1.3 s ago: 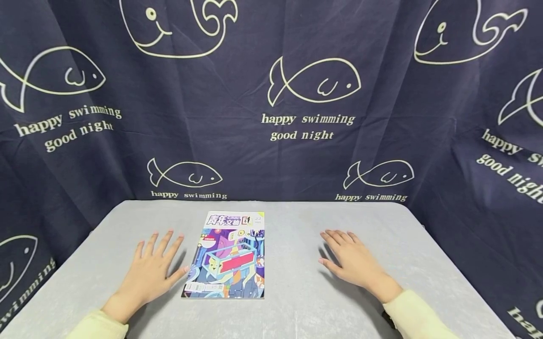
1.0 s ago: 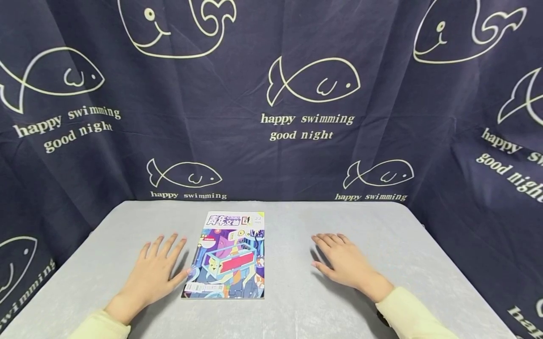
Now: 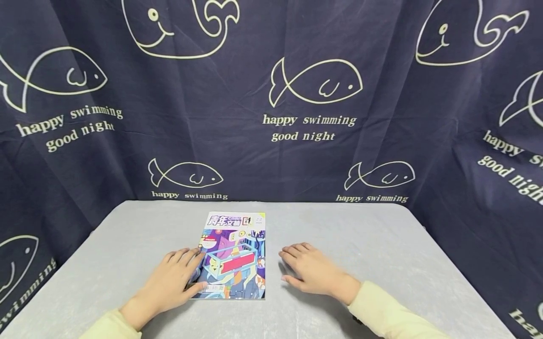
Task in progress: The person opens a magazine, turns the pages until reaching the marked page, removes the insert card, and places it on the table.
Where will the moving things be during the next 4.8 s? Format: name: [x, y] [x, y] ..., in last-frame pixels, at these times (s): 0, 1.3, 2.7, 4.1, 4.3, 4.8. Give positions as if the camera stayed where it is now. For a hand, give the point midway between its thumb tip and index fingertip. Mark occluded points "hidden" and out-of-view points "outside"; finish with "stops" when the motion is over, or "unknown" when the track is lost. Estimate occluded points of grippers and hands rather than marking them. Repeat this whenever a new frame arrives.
left hand: [210, 269] [221, 285] [222, 284] [223, 287] [223, 286] [221, 280]
right hand: [285, 266] [263, 289] [264, 291] [263, 273] [261, 269] [260, 264]

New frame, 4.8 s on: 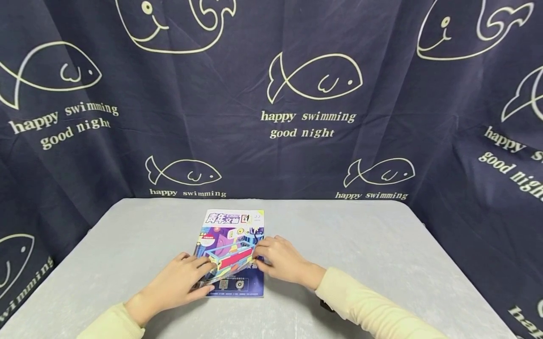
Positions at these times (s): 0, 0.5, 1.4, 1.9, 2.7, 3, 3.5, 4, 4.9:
colorful illustrated magazine: [229, 252] [229, 252] [226, 253] [225, 252] [221, 252] [219, 251] [218, 250] [214, 248] [207, 247]
left hand: [219, 278] [216, 268] [207, 251] [203, 252] [200, 255] [198, 257] [195, 258] [196, 258] [193, 264]
right hand: [258, 262] [259, 252] [259, 266] [259, 277] [258, 284] [258, 287] [259, 287] [260, 288] [262, 283]

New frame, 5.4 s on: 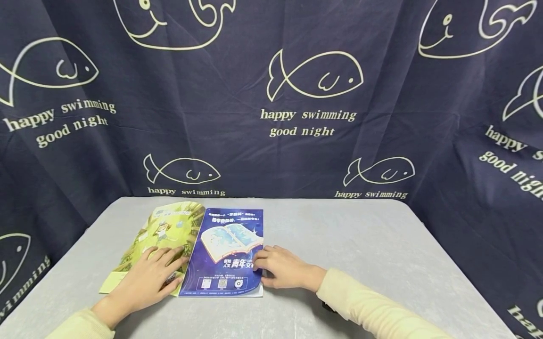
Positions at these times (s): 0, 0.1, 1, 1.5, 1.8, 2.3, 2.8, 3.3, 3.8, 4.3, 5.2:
left hand: [189, 269] [189, 270] [199, 276] [201, 279] [201, 280] [202, 280] [201, 277] [199, 274] [196, 270] [192, 265] [188, 260]
right hand: [262, 278] [261, 276] [261, 271] [258, 264] [257, 259] [254, 254] [255, 252] [257, 246] [258, 254] [256, 268] [254, 285]

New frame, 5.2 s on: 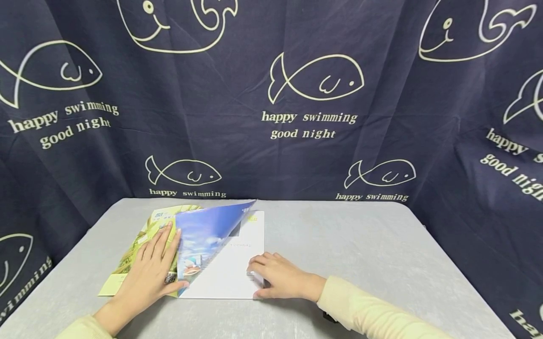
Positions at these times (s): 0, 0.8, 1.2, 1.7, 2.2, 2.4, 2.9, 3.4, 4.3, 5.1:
left hand: [189, 261] [195, 268] [195, 271] [193, 272] [194, 279] [194, 280] [191, 283] [192, 282] [197, 285] [197, 284]
right hand: [255, 286] [257, 291] [257, 288] [261, 287] [262, 282] [262, 281] [262, 279] [259, 273] [255, 265] [255, 264]

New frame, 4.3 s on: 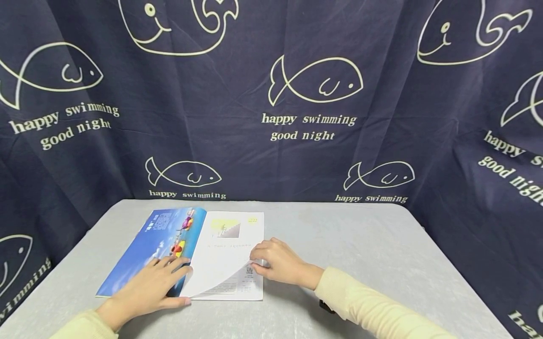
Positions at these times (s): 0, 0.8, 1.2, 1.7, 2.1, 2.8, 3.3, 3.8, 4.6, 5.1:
left hand: [197, 286] [197, 285] [196, 284] [196, 278] [195, 273] [191, 265] [195, 269] stops
right hand: [255, 266] [255, 265] [256, 259] [258, 253] [258, 257] [258, 275] [257, 281] [257, 288] stops

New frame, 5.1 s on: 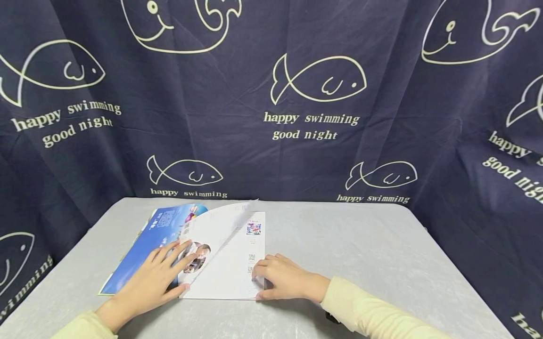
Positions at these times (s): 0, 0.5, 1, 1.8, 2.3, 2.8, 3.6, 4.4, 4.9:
left hand: [198, 270] [197, 273] [195, 273] [192, 279] [193, 278] [196, 282] [198, 283] [198, 280] [199, 276]
right hand: [259, 291] [262, 289] [262, 288] [264, 283] [263, 280] [263, 275] [257, 263] [259, 260] [260, 253]

